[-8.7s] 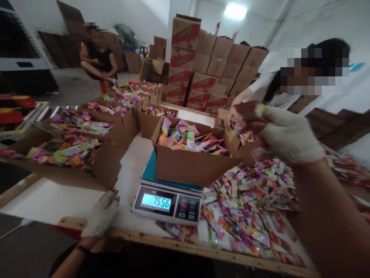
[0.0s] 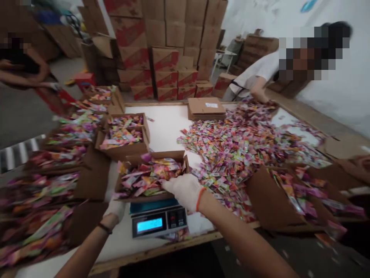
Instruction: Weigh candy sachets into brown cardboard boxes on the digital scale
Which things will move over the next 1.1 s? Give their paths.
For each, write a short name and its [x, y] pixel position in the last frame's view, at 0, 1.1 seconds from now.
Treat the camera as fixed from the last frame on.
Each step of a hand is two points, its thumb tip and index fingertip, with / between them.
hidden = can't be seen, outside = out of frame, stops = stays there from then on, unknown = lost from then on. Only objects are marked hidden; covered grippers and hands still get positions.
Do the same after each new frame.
brown cardboard box of candy sachets: [151, 178] [163, 177]
left hand: [122, 180]/[127, 186] [114, 241]/[118, 239]

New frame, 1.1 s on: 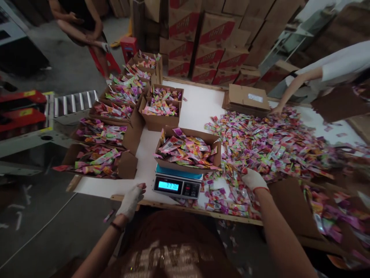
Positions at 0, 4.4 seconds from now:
left hand: [143, 184]/[145, 184] [130, 166]/[135, 165]

